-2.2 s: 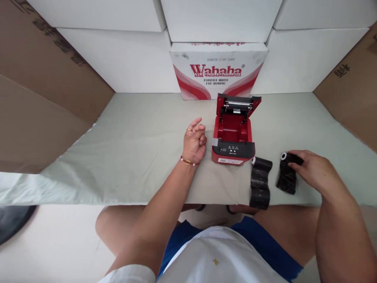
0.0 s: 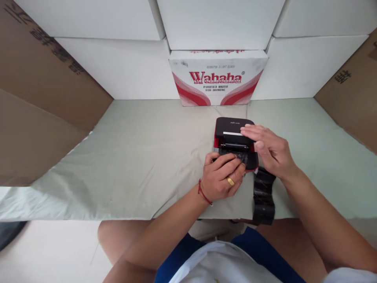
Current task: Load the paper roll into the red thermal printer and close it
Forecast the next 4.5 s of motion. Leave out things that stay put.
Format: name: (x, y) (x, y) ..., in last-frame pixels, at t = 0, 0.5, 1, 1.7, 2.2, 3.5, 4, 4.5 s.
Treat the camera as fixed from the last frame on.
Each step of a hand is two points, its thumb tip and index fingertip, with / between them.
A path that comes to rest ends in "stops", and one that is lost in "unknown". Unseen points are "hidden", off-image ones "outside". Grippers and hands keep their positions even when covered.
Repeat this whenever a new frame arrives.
black paper roll with longer tail: (265, 178) (265, 178) (265, 178) (265, 178) (265, 178) (265, 178) (265, 178) (246, 166)
black paper roll with shorter tail: (232, 143) (232, 143) (232, 143) (232, 143) (232, 143) (282, 124) (284, 155) (283, 153)
left hand: (242, 173)/(249, 171) (223, 166)/(221, 143) (217, 147)/(210, 137) (219, 151)/(214, 119) (221, 151)/(216, 122) (206, 138)/(193, 134) (205, 138)/(193, 134) (211, 136)/(193, 137)
right hand: (255, 143)/(238, 135) (240, 156)/(235, 146) (243, 160)/(237, 151) (247, 170)/(242, 167) (241, 170)/(240, 171) (263, 136)/(264, 120) (280, 160)/(273, 151) unknown

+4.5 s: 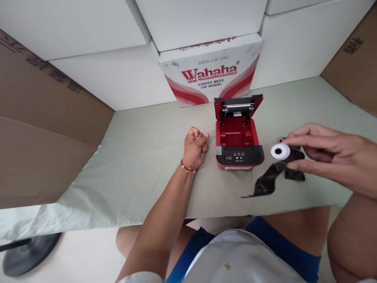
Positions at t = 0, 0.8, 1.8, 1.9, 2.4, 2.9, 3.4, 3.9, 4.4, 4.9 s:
black paper roll with longer tail: (257, 169) (209, 145) (237, 136) (235, 134) (235, 135) stops
left hand: (212, 134)/(195, 137) (196, 139)/(209, 134) (193, 122)/(212, 129) (200, 128)/(212, 130) (221, 149)/(221, 144) (235, 163)/(241, 159) (234, 162)/(240, 158) (208, 147)/(214, 135) (218, 148)/(214, 138) (219, 147)/(206, 120)

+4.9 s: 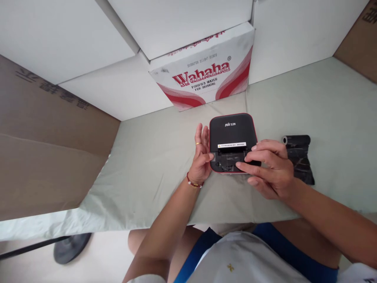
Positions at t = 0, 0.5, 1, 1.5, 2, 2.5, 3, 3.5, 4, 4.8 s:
black paper roll with longer tail: (230, 140) (230, 140) (227, 139) (230, 137) (229, 138) (273, 164) (268, 132) stops
black paper roll with shorter tail: (296, 141) (296, 141) (296, 141) (296, 141) (296, 141) (296, 141) (298, 142) (318, 140) (271, 141) (225, 146)
left hand: (214, 152)/(202, 124) (206, 140)/(203, 127) (212, 149)/(197, 146) (207, 144)/(199, 131) (207, 144)/(194, 141) (203, 135)/(198, 130) (206, 137)/(202, 135) (207, 137)/(204, 135) (204, 134)/(204, 132) (237, 172)/(236, 163)
right hand: (252, 180)/(235, 169) (235, 139)/(240, 148) (228, 135)/(228, 134) (235, 136)/(232, 129) (228, 131)/(230, 130) (271, 154)/(267, 151) (290, 143)/(286, 131) (311, 146)/(307, 137) (289, 137)/(288, 122) (226, 115)/(225, 119)

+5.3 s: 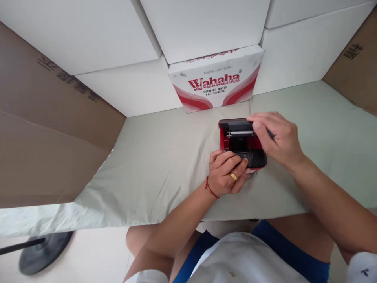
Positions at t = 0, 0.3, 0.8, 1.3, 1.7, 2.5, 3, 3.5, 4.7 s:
black paper roll with longer tail: (277, 133) (277, 133) (277, 133) (277, 133) (277, 133) (277, 133) (277, 133) (277, 133) (271, 144)
black paper roll with shorter tail: (238, 144) hidden hidden hidden hidden (241, 143) (235, 140) (310, 160) (298, 193)
left hand: (248, 170)/(250, 163) (247, 169)/(249, 163) (244, 169)/(248, 163) (218, 148)/(208, 125) (226, 158)/(211, 123) (220, 148)/(219, 129) (219, 142)/(205, 140) (217, 143)/(212, 142) (213, 147)/(206, 143)
right hand: (256, 124)/(244, 123) (259, 151)/(247, 145) (259, 152)/(244, 145) (252, 170)/(242, 162) (257, 173)/(247, 166) (239, 138)/(240, 144) (237, 139)/(232, 133) (295, 157)/(297, 153) (267, 147)/(263, 140)

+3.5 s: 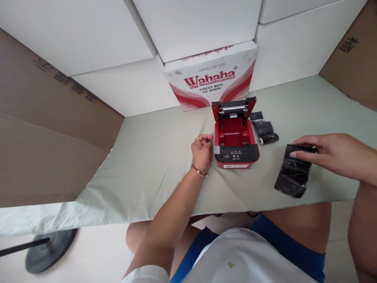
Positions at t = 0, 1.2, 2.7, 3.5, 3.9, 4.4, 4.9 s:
black paper roll with longer tail: (267, 137) (266, 138) (237, 146) (232, 137) stops
left hand: (214, 140)/(209, 139) (211, 144)/(203, 141) (214, 142)/(208, 139) (216, 141)/(209, 140) (216, 141)/(210, 140) (208, 139)/(207, 140) (238, 163)/(243, 157)
right hand: (291, 151)/(293, 148) (263, 143)/(259, 136) (238, 144)/(235, 137) (238, 136)/(235, 134) (239, 134)/(236, 134) (228, 145)/(224, 144) (257, 128)/(246, 124)

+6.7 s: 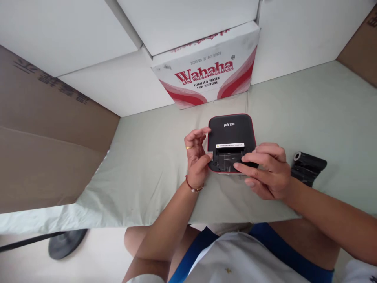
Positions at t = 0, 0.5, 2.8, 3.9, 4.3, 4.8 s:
black paper roll with longer tail: hidden hidden (279, 153) (269, 191) stops
black paper roll with shorter tail: (310, 162) (310, 162) (310, 162) (269, 174) (231, 136) (229, 144)
left hand: (210, 151)/(201, 131) (213, 147)/(208, 121) (213, 151)/(213, 125) (214, 151)/(214, 126) (210, 161)/(212, 142) (234, 173)/(238, 165)
right hand: (243, 180)/(231, 168) (246, 177)/(234, 171) (272, 157)/(269, 152) (271, 174)/(266, 156) (232, 136)/(229, 129) (267, 86)/(256, 87)

